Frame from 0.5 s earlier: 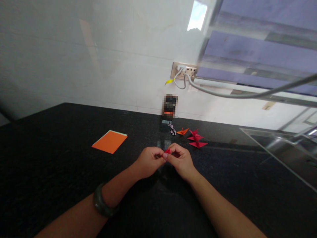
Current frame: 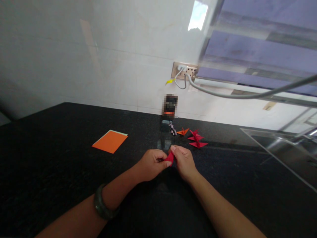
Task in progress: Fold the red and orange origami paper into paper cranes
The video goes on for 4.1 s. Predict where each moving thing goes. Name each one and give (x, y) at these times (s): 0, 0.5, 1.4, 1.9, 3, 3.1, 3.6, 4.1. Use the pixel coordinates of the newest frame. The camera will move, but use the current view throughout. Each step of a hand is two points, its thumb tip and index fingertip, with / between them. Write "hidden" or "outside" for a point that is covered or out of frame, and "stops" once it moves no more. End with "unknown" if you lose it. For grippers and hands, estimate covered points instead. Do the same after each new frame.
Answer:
red origami paper crane: (170, 157) (164, 148) stops
left hand: (170, 162)/(167, 167) (167, 154)/(165, 155) (163, 152)/(164, 157) (164, 153)/(167, 153) (163, 149)/(164, 154) (165, 149)/(165, 154) (165, 148)/(167, 150) (166, 149)/(167, 153)
right hand: (172, 146)/(172, 159) (169, 148)/(171, 148) (168, 148)/(169, 150) (166, 150)/(167, 148) (167, 157)/(162, 156) (166, 158)/(160, 157) (168, 151)/(168, 154) (166, 153)/(167, 151)

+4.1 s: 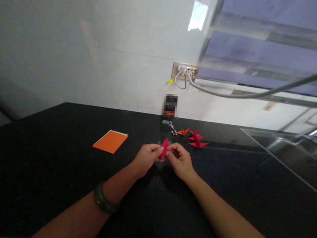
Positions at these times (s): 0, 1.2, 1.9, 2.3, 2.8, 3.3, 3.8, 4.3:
red origami paper crane: (164, 149) (165, 150) (165, 152) (166, 156) (165, 155) (165, 154) (163, 156) (163, 156)

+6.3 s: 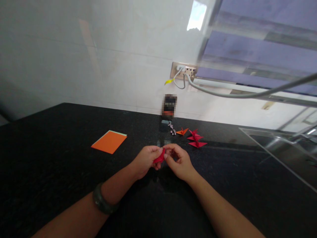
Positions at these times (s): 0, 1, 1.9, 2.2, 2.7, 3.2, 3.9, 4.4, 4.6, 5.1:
red origami paper crane: (160, 157) (161, 158) (161, 157) (162, 156) (162, 152) (161, 153) (161, 152) (161, 152) (161, 150) (163, 153)
left hand: (164, 149)/(165, 156) (165, 150)/(165, 157) (165, 150)/(164, 155) (166, 150)/(165, 154) (168, 154)/(165, 154) (168, 152)/(165, 153) (166, 152)/(163, 153) (165, 153)/(163, 155) (165, 151)/(163, 153) (165, 148)/(162, 148)
right hand: (165, 155)/(163, 150) (166, 155)/(164, 153) (167, 155)/(165, 156) (167, 153)/(165, 155) (167, 154)/(166, 157) (168, 153)/(166, 156) (166, 156)/(167, 161) (166, 157)/(166, 161) (167, 155)/(167, 159) (167, 151)/(163, 149)

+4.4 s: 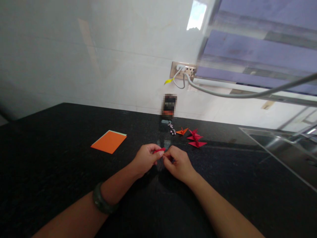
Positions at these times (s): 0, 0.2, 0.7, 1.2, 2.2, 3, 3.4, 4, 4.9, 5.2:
red origami paper crane: (161, 151) (160, 150) (162, 153) (163, 153) (164, 150) (165, 150) (165, 151) (166, 149) stops
left hand: (165, 152)/(163, 155) (165, 151)/(163, 153) (165, 148)/(162, 147) (164, 149)/(162, 150) (164, 150)/(162, 153) (165, 152)/(163, 154) (165, 152)/(163, 155) (163, 149)/(163, 153) stops
right hand: (166, 156)/(166, 161) (166, 155)/(166, 159) (166, 151)/(162, 149) (166, 151)/(163, 151) (167, 148)/(166, 149) (169, 148)/(170, 148) (167, 148)/(168, 145) (169, 149)/(166, 149) stops

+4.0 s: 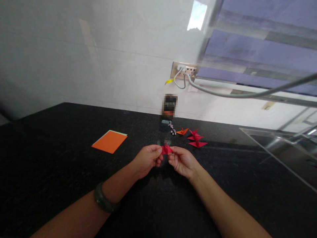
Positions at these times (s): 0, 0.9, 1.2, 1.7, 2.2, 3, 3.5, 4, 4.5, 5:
red origami paper crane: (166, 149) (167, 148) (167, 148) (168, 149) (168, 148) (168, 145) (168, 145) (163, 145) (173, 142) (184, 137)
left hand: (164, 149)/(164, 153) (164, 148)/(162, 153) (165, 148)/(163, 153) (165, 148)/(163, 154) (165, 148)/(164, 152) (162, 145)/(160, 150) (160, 144)/(159, 150) (156, 142)/(155, 146) (154, 139)/(154, 143) (155, 139)/(154, 144)
right hand: (170, 149)/(167, 149) (171, 148)/(170, 148) (171, 148)/(169, 148) (171, 148)/(169, 147) (171, 149)/(169, 147) (174, 143)/(174, 145) (175, 143)/(174, 145) (170, 146)/(171, 151) (183, 141)/(182, 145) (191, 136)/(192, 137)

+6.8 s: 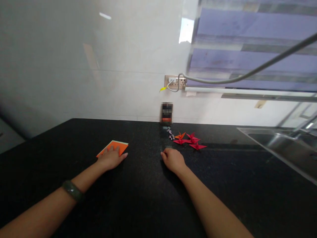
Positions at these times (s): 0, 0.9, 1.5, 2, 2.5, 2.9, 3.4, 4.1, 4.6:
orange square paper sheet: (113, 149) (117, 150) (118, 149) (118, 149) (130, 141) (159, 148) (157, 151) (158, 151) (158, 155)
left hand: (128, 153)/(121, 153) (124, 153)/(118, 153) (121, 149)/(117, 154) (118, 150)/(117, 155) (131, 145)/(130, 148) (159, 154)/(158, 157) (153, 149)/(153, 149) (151, 148)/(150, 151) (151, 151)/(151, 153)
right hand: (162, 153)/(164, 156) (162, 154)/(164, 158) (161, 154)/(163, 158) (161, 154)/(163, 158) (160, 146)/(160, 156) (166, 147)/(168, 151) (164, 147)/(168, 152) (166, 148)/(167, 155) (170, 142)/(170, 149)

